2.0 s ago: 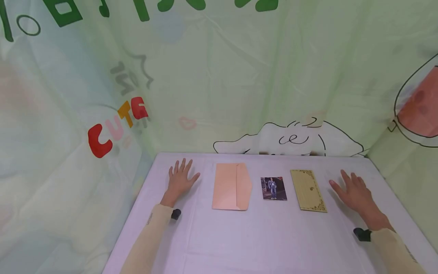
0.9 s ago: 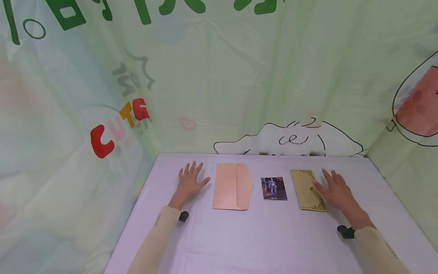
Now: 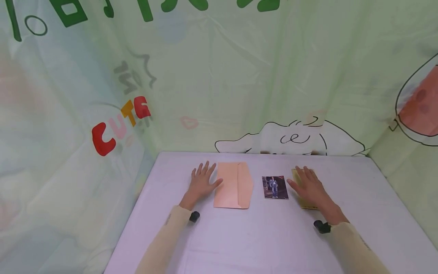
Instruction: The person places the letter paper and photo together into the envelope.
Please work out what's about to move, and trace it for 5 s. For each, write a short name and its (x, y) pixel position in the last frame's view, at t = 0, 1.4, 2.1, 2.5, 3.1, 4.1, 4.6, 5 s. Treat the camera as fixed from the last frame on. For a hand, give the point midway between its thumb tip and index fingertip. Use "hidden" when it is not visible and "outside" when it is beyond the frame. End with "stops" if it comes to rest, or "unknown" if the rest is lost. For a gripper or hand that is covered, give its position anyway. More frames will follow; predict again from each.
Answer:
left hand: (228, 171) (244, 178) (249, 181) (249, 181) (246, 186) stops
right hand: (302, 173) (261, 182) (255, 187) (256, 188) (256, 188) (255, 187) (257, 187) (266, 185)

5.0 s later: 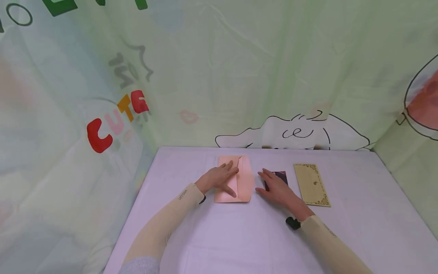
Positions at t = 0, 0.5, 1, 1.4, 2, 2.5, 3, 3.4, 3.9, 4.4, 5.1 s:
small dark photo: (276, 183) (276, 183) (277, 183) (277, 183) (278, 183) (279, 182) (275, 181) (269, 179) (260, 179) (251, 179) (240, 179)
right hand: (268, 181) (283, 177) (293, 174) (292, 176) (297, 174) (299, 172) (295, 170) (288, 169) (279, 169) (269, 169) (258, 169)

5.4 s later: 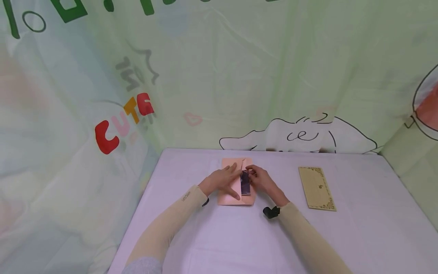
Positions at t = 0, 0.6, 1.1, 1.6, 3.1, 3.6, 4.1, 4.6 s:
right hand: (258, 172) (251, 173) (252, 175) (273, 175) (326, 181) (329, 181) (339, 180) (332, 178)

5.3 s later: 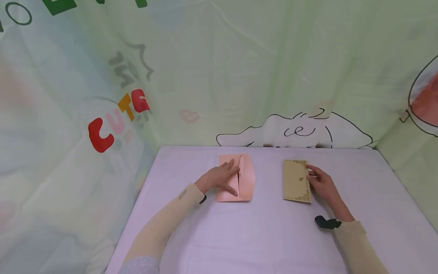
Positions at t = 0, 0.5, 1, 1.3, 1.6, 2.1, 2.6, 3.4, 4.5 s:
folded tan letter paper: (296, 181) (289, 180) (282, 179) (278, 178) (275, 178) (266, 177) (256, 177) (244, 178) (240, 179)
right hand: (316, 170) (308, 169) (301, 168) (297, 167) (293, 167) (285, 166) (275, 165) (262, 167) (250, 168)

